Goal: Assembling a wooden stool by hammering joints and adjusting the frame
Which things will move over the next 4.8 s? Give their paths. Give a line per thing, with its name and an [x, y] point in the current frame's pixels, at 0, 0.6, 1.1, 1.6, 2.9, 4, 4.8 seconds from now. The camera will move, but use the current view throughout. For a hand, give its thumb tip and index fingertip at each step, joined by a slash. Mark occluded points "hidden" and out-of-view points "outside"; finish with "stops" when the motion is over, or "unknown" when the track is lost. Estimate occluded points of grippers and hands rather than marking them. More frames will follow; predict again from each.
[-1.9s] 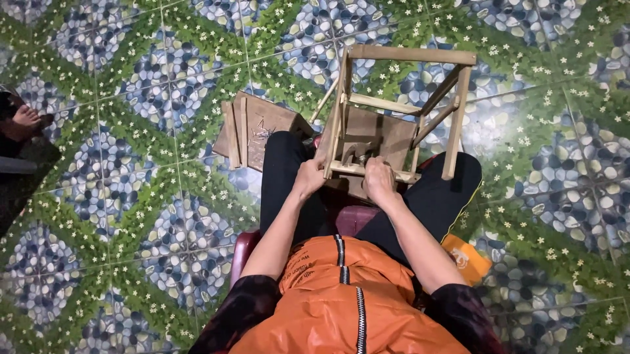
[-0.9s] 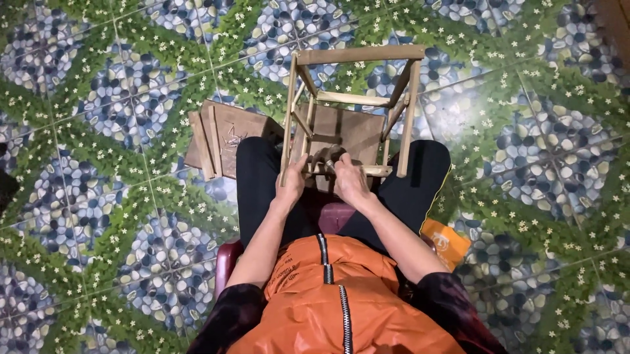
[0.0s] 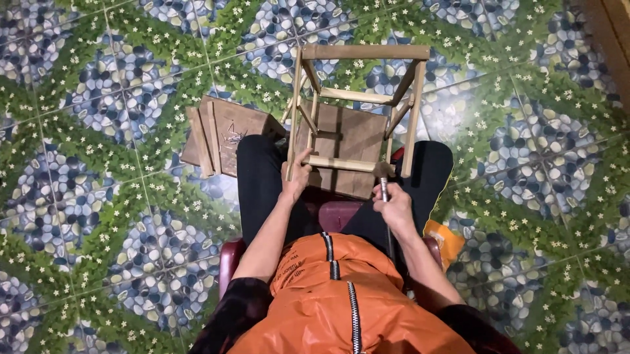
wooden stool frame: [355, 108] [359, 100] [358, 103] [348, 100] [335, 107] stops
claw hammer with black handle: [387, 208] [401, 192] [397, 163] [403, 153] [389, 190] [390, 196] [403, 207]
left hand: [295, 163]/[311, 148] [314, 163]/[314, 144] [311, 164]/[314, 149] [308, 166]/[312, 150] [303, 182]/[298, 161] [309, 181]/[313, 165] [305, 177]/[311, 161]
right hand: [376, 207]/[377, 200] [391, 175]/[397, 166] [401, 144]/[399, 140] [405, 150]/[398, 151] [377, 164]/[387, 162] [376, 168]/[387, 165] [389, 188]/[396, 183]

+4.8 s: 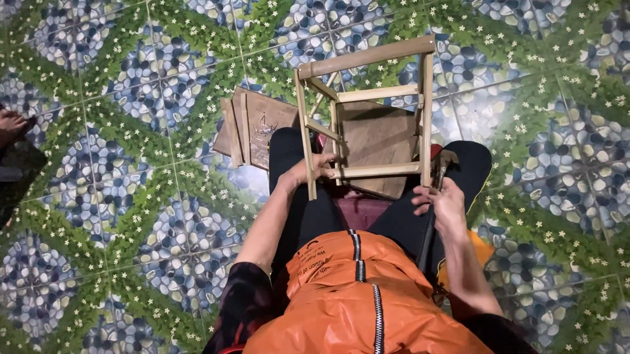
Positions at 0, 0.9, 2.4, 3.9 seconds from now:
claw hammer with black handle: [433, 208] [390, 211] [380, 203] [371, 202]
left hand: [331, 173]/[339, 157] [335, 168]/[332, 163] [273, 152]/[271, 147] [262, 126]/[263, 128]
right hand: [420, 188]/[427, 183] [372, 200]/[364, 193] [366, 194]/[358, 187] [362, 200]/[349, 192]

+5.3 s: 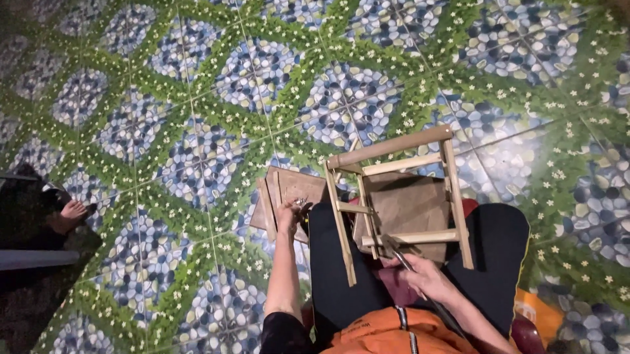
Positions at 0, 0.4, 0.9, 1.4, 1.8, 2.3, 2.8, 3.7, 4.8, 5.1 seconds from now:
left hand: [299, 206]/[298, 196] [327, 224]/[323, 210] [358, 239]/[355, 235] [361, 242]/[359, 238] [364, 243]/[362, 239] [361, 243]/[360, 240] [363, 244]/[362, 241] stops

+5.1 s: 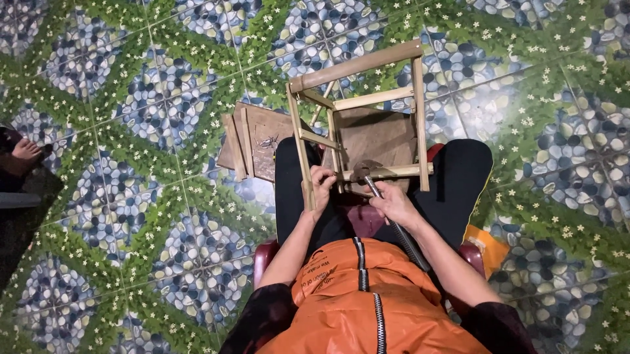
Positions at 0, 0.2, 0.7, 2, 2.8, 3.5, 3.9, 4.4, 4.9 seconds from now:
claw hammer with black handle: [390, 210] [390, 211] [388, 209] [374, 208] [385, 210] [388, 203] [375, 209] stops
right hand: [371, 203]/[366, 195] [371, 202]/[365, 194] [367, 198]/[361, 190] [353, 201]/[349, 198] [364, 193]/[358, 183] [373, 195]/[369, 188] [362, 205]/[353, 193] stops

